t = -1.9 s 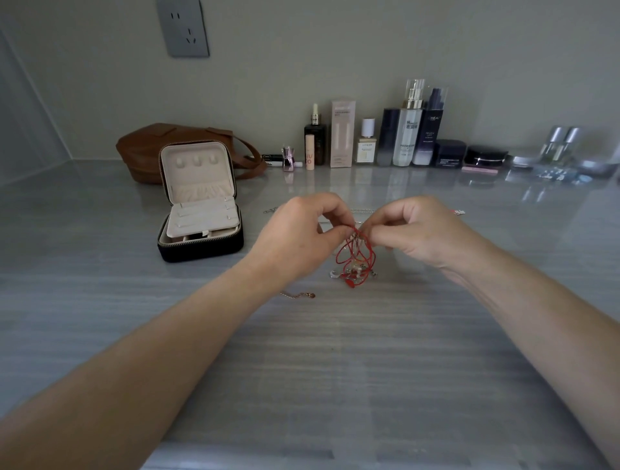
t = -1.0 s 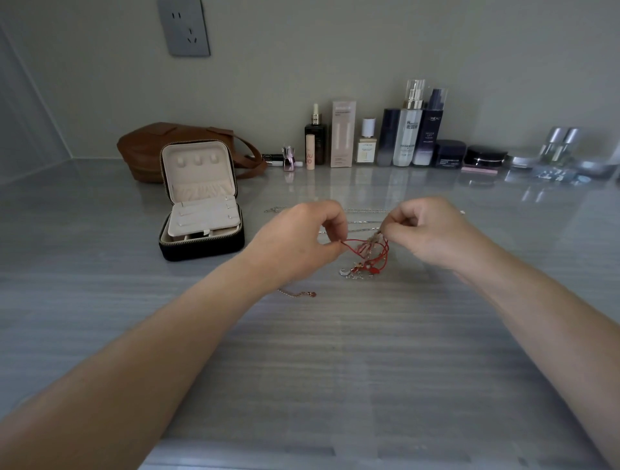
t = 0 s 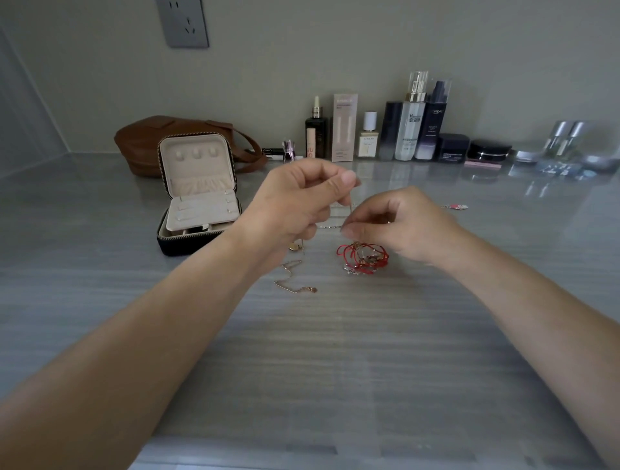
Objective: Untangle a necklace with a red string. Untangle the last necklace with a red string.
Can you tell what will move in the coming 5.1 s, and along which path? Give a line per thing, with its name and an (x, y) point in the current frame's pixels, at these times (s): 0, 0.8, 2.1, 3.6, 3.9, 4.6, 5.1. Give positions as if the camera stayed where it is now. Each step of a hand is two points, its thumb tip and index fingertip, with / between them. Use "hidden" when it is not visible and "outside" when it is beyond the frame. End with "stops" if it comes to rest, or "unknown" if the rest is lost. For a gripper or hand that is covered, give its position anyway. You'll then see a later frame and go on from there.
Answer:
thin gold chain necklace with pendant: (294, 266) (291, 267) (293, 264) (284, 269) (281, 274) (320, 279) (320, 262)
left hand: (351, 174)/(353, 183) (329, 225)/(314, 249) (332, 189)/(326, 202) (313, 237)/(302, 244) (311, 244)/(308, 256) (308, 194)/(297, 189) (308, 154)/(311, 154)
right hand: (337, 232)/(341, 229) (360, 243)/(366, 238) (358, 216)/(361, 218) (301, 290)/(311, 285) (304, 280)/(310, 285) (419, 321)/(433, 310) (294, 166)/(294, 148)

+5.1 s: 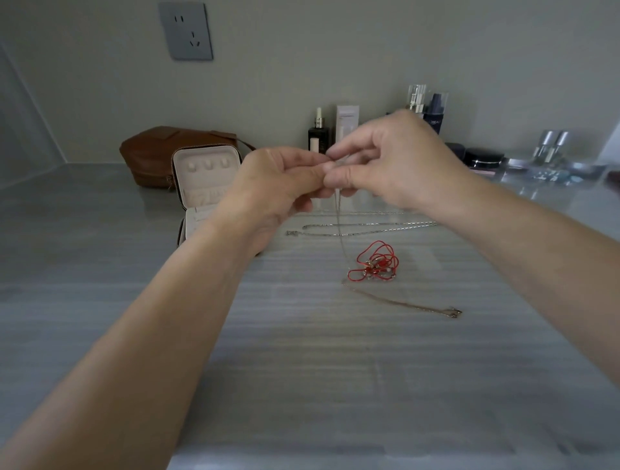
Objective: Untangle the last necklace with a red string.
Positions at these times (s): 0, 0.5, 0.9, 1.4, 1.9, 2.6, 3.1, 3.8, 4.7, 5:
thin gold chain necklace with pendant: (348, 269) (366, 233) (355, 226) (390, 126) (395, 207) (400, 246) (404, 245) stops
left hand: (333, 166)/(336, 166) (345, 153)/(360, 159) (339, 154)/(356, 157) (326, 191)/(337, 196) (313, 223)/(315, 231) (310, 234)/(303, 246) (315, 250)/(306, 249) (314, 259)/(310, 265) (317, 258)/(314, 261) (316, 255)/(312, 258)
right hand: (320, 178)/(319, 161) (318, 114)/(326, 115) (361, 106)/(363, 100) (453, 77)/(468, 69) (465, 189)/(467, 190) (456, 226)/(460, 229) (457, 230)/(463, 231) (485, 233)/(474, 230) (491, 229)/(485, 234) (489, 239)/(482, 234)

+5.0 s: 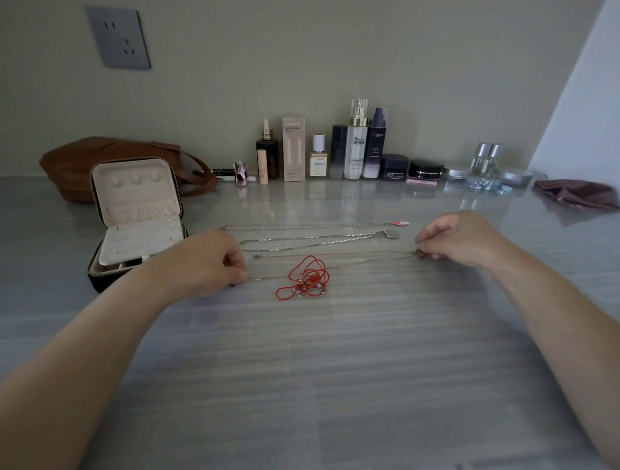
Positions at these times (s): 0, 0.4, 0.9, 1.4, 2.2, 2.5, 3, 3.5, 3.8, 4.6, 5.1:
tangled red string necklace bunch: (306, 278) (306, 278) (306, 278) (307, 281) (307, 283) (307, 285) (305, 287) (311, 291) (317, 296) (316, 292) (312, 288)
left hand: (249, 273)/(243, 277) (244, 269)/(239, 274) (296, 261)/(295, 259) (296, 273)/(290, 279) (304, 261)/(306, 257) (301, 272)/(310, 258) (283, 273)/(305, 254) (295, 261)/(303, 259) (298, 266)/(304, 264) (318, 277)/(328, 267) (327, 280)/(336, 279)
right hand: (422, 249)/(416, 244) (412, 255)/(412, 248) (353, 245)/(359, 246) (318, 279)/(320, 282) (315, 275)/(326, 276) (305, 280)/(313, 273) (329, 246)/(335, 256) (357, 233)/(351, 249) (353, 235)/(346, 253) (371, 223)/(370, 240) (367, 220)/(367, 242)

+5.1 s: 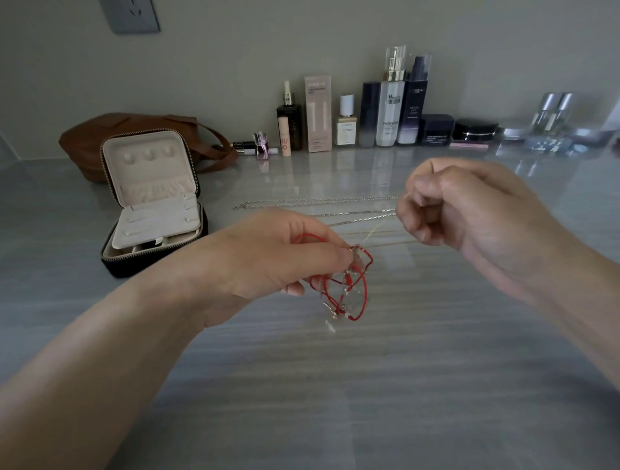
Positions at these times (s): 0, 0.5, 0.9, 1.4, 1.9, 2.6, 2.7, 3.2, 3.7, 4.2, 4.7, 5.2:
tangled red string necklace bunch: (344, 277) (342, 273) (334, 257) (338, 252) (341, 251) (332, 266) (329, 263) (328, 261) (324, 260) (316, 250) (326, 256) (327, 258)
left hand: (363, 267)/(375, 267) (349, 249)/(373, 261) (340, 228)/(361, 232) (343, 223)/(366, 212) (346, 228)/(370, 216) (342, 240)/(353, 240) (341, 241)/(351, 238) (343, 243)/(366, 233) (335, 241)/(350, 237) (334, 226)/(340, 221) (352, 240)/(347, 238) (350, 247)/(351, 244)
right hand: (415, 190)/(417, 218) (363, 241)/(368, 240) (351, 242)/(345, 249) (355, 277)/(363, 250) (365, 251)/(365, 248) (413, 214)/(409, 217) (420, 215)/(413, 217) (352, 254)/(337, 235) (363, 229)/(359, 239) (359, 262)/(348, 283) (348, 237)/(342, 231) (365, 236)/(371, 244)

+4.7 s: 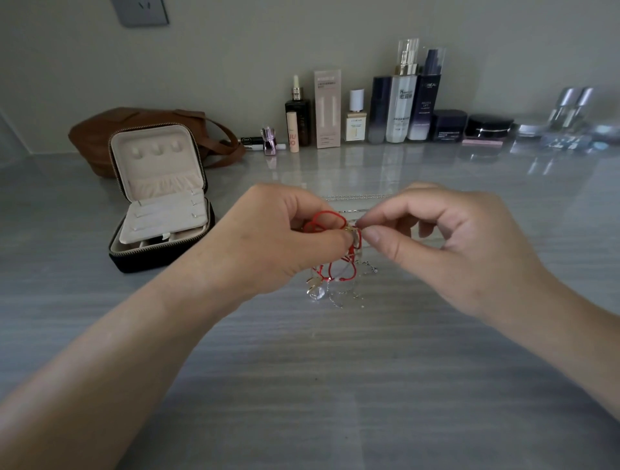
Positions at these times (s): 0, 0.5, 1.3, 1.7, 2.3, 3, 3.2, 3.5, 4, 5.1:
tangled red string necklace bunch: (336, 255) (337, 257) (341, 262) (340, 268) (346, 261) (366, 228) (386, 228) (378, 231) (359, 265) (345, 266)
left hand: (363, 239)/(358, 237) (361, 247)/(362, 243) (363, 249)/(368, 247) (353, 258)/(360, 260) (355, 221)/(359, 233) (324, 194)/(340, 201) (303, 167)/(314, 177) (271, 157)/(271, 166) (316, 201)/(311, 193) (364, 221)/(361, 223)
right hand: (359, 236)/(353, 229) (377, 235)/(383, 244) (365, 239)/(356, 225) (368, 234)/(374, 246) (373, 228)/(369, 238) (415, 212)/(410, 209) (405, 219)/(407, 218) (399, 227)/(402, 226) (377, 233)/(375, 238) (368, 226)/(375, 240)

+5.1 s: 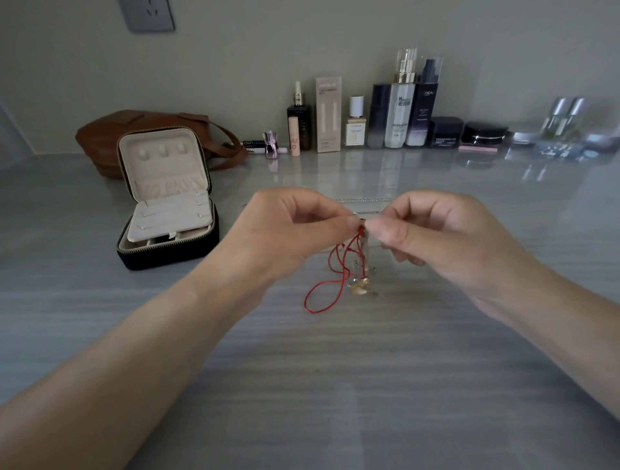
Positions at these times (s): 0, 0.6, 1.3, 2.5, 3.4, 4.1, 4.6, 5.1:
tangled red string necklace bunch: (346, 264) (345, 267) (347, 241) (356, 272) (361, 272) (357, 270) stops
left hand: (364, 222)/(361, 223) (355, 229)/(351, 235) (328, 199)/(330, 212) (367, 234)/(369, 240) (357, 219)/(361, 222) (366, 238)/(365, 246) (361, 240)/(368, 239) (359, 249)/(363, 249)
right hand: (367, 226)/(374, 239) (355, 242)/(363, 241) (368, 238)/(365, 221) (367, 248)/(372, 208) (376, 230)/(372, 230) (358, 241)/(369, 247) (350, 254)/(352, 257) (356, 241)/(358, 246)

